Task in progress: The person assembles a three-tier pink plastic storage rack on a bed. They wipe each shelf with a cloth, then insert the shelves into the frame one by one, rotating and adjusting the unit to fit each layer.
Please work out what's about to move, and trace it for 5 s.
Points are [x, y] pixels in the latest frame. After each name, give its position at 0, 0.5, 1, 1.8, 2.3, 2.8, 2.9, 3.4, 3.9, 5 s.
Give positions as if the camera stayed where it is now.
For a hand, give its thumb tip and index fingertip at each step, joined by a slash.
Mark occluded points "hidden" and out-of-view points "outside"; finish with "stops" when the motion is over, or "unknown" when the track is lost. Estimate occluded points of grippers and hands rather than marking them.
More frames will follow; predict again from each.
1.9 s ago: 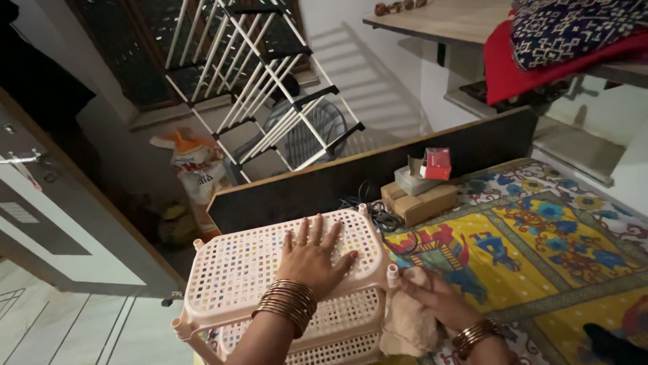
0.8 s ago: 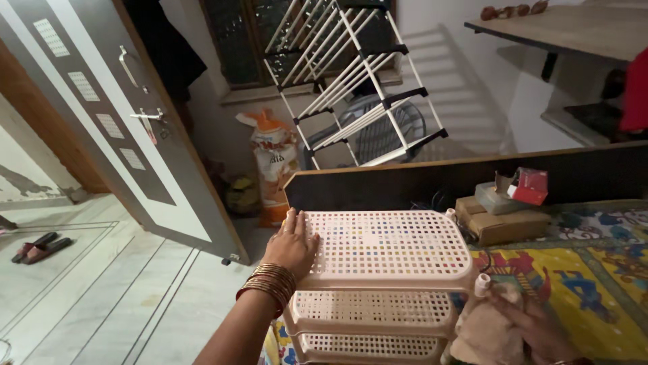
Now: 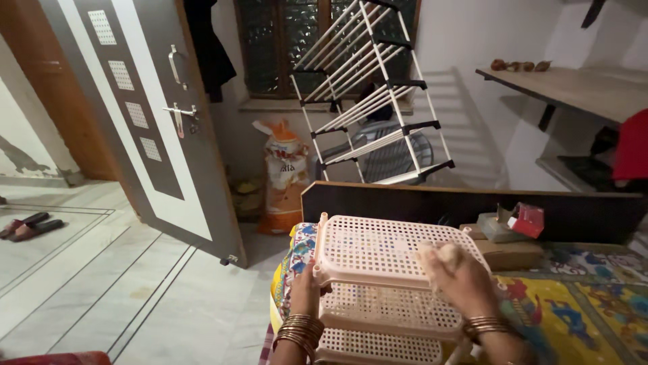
pink plastic storage rack: [390, 294] [396, 292] [397, 298] [402, 302] [394, 305] [385, 296] [386, 297] [388, 293] [393, 303] [358, 261]
pink perforated shelf tray: [397, 251] [403, 254] [402, 257] [404, 256] [401, 257] [395, 251] [398, 250] [399, 254] [396, 262] [381, 297]
beige cloth: [437, 259] [346, 250] [341, 260] [354, 262] [363, 283] [447, 274] [406, 267] [322, 228] [407, 213] [304, 287]
left hand: [316, 270]/[320, 262] [311, 271]/[320, 273] [311, 268]/[318, 280] [324, 285]/[319, 273] [316, 272]/[327, 279] [309, 263]/[326, 265] [310, 265]/[320, 256] [313, 269]/[319, 245] [314, 282]/[320, 266] [331, 304]/[316, 285]
right hand: [430, 255]/[436, 257] [337, 249]/[348, 242] [332, 272]/[334, 241] [354, 264]/[356, 262] [364, 305]/[363, 282] [442, 287]/[449, 262] [400, 282]/[404, 252] [334, 237]/[326, 216] [402, 210]/[407, 222] [307, 290]/[299, 265]

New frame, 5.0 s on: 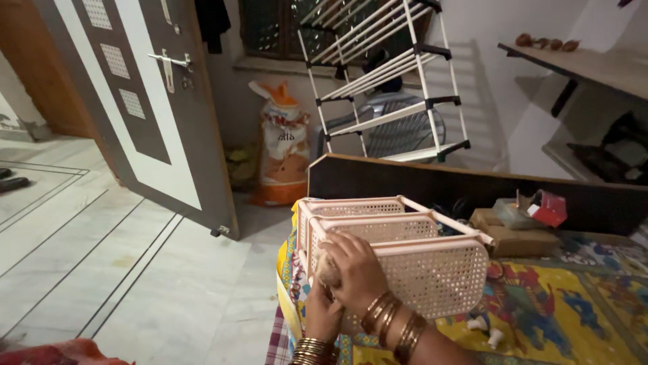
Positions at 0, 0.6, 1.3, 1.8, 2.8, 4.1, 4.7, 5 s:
pink plastic storage rack: [380, 243] [387, 249] [391, 263] stops
pink perforated shelf tray: [405, 284] [409, 293] [411, 325] [407, 325] [399, 326] stops
beige cloth: [327, 270] [323, 246] [359, 314] [349, 321] [434, 310] [427, 305] [392, 305] [460, 301]
left hand: [349, 288]/[331, 266] [345, 298]/[321, 266] [335, 309]/[337, 291] [327, 290]/[334, 296] [331, 288]/[333, 288] [333, 288]/[329, 292] stops
right hand: [329, 273]/[323, 245] [323, 250]/[332, 243] [371, 308]/[368, 287] [350, 331]/[358, 305] [420, 302]/[426, 301] [416, 292]/[422, 313] [381, 306]/[391, 317] [455, 300]/[459, 305]

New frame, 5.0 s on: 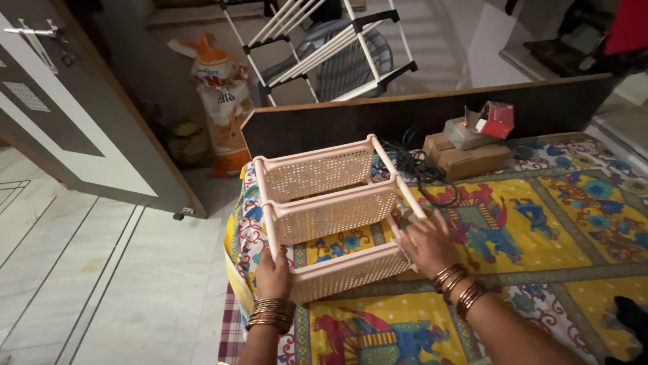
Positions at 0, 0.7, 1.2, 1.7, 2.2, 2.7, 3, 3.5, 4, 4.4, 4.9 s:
pink perforated shelf tray: [354, 271] [342, 297] [341, 294] [343, 293] [340, 294] [346, 294] [347, 295] [346, 303] [345, 299] [346, 305] [364, 304]
beige cloth: [407, 231] [399, 270] [410, 259] [314, 221] [319, 216] [304, 231] [301, 229] [301, 230] [297, 231] [278, 235] [281, 238]
left hand: [279, 248]/[282, 251] [257, 270]/[244, 253] [315, 246]/[289, 206] [320, 248]/[296, 208] [323, 239]/[291, 211] [342, 266]/[318, 266] [357, 284]/[325, 294] [352, 311]/[326, 301] [321, 278]/[318, 270] [275, 287]/[273, 283] [281, 295]/[276, 293]
right hand: [401, 232]/[408, 236] [399, 230]/[410, 246] [406, 217]/[411, 217] [311, 202]/[308, 204] [326, 167]/[324, 187] [295, 222]/[308, 205] [294, 222]/[309, 209] [293, 223]/[307, 209] [292, 224]/[303, 209] [265, 251]/[256, 238] [260, 234]/[254, 229]

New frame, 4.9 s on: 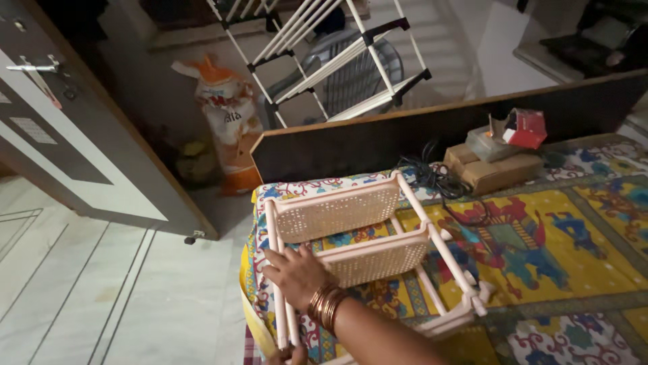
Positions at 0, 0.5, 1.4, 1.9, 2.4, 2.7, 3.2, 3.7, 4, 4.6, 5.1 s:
pink plastic storage rack: [354, 253] [356, 250] [356, 250] [350, 240] [373, 245] [369, 249] [369, 249] [349, 262] [349, 260] [340, 258] [347, 260]
pink perforated shelf tray: [390, 342] [376, 342] [384, 337] [375, 328] [394, 328] [399, 331] [404, 330] [355, 349] [352, 350] outside [354, 358]
beige cloth: [298, 279] [301, 281] [301, 281] [292, 263] [336, 262] [424, 239] [442, 249] [440, 277] [442, 283] [442, 291] [449, 312]
left hand: [300, 334]/[293, 331] [295, 331]/[295, 324] [304, 335]/[299, 326] [311, 335]/[302, 323] [290, 325]/[271, 311] [322, 277]/[290, 248] [397, 257]/[395, 224] [427, 249]/[418, 231] [427, 241]/[417, 229] [418, 232]/[422, 218] [441, 252]/[415, 245]
right hand: [275, 276]/[268, 271] [298, 284]/[310, 256] [292, 275]/[299, 253] [288, 249]/[296, 236] [329, 257]/[341, 248] [406, 229]/[410, 213] [443, 246]/[445, 206] [436, 252]/[446, 228] [440, 269]/[437, 269] [437, 286]/[436, 291] [447, 281]/[435, 293]

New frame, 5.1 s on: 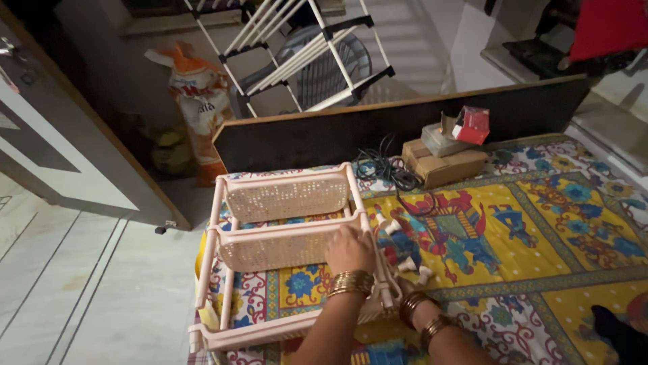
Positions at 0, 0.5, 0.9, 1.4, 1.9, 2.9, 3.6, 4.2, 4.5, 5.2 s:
pink plastic storage rack: [289, 241] [284, 232] [280, 229] [263, 215] [259, 201] [261, 203] [309, 206] [300, 227] [295, 240] [312, 245]
pink perforated shelf tray: [289, 330] [279, 315] [277, 307] [262, 310] stops
beige cloth: [383, 289] [379, 288] [381, 279] [376, 288] [322, 196] [292, 216] [352, 237] [343, 299] [337, 325] [352, 197]
left hand: [368, 232]/[349, 226] [354, 194]/[371, 197] [342, 185]/[360, 195] [326, 194]/[334, 197] [275, 219]/[265, 191] [274, 221]/[262, 207] [237, 242]/[234, 246] [236, 309]/[224, 316] [218, 273]/[224, 283] [246, 292]/[242, 291]
right hand: [384, 261]/[372, 272] [383, 263]/[371, 274] [380, 265]/[366, 269] [389, 255]/[380, 263] [358, 163]/[350, 164] [296, 197]/[299, 205] [359, 221]/[362, 216] [354, 281]/[358, 277] [349, 299]/[356, 297] [345, 197]/[372, 173]

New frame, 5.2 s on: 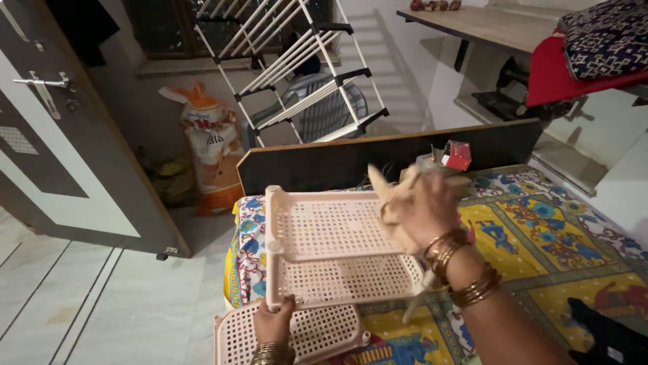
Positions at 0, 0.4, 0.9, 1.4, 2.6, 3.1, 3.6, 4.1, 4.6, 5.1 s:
pink plastic storage rack: [346, 253] [351, 254] [361, 256] [358, 257] [356, 255] [355, 254] [364, 254] [353, 251] [337, 204] [315, 214]
beige cloth: [400, 203] [372, 217] [314, 245] [425, 231] [385, 196] [323, 199] [331, 249] [419, 232] [462, 268] [422, 277]
left hand: [291, 297]/[284, 298] [292, 302]/[288, 303] [293, 303]/[285, 301] [295, 302]/[285, 298] [296, 303]/[286, 300] [296, 302]/[287, 304] [298, 301]/[286, 297] [291, 291]/[277, 278] [295, 220]/[287, 230] [272, 226]/[270, 230]
right hand: [395, 203]/[415, 184] [354, 225]/[354, 224] [301, 262]/[290, 253] [410, 239]/[404, 224] [383, 208]/[372, 197] [326, 201]/[315, 197] [325, 262]/[313, 262] [439, 234]/[426, 224] [492, 241]/[480, 241] [420, 259]/[419, 260]

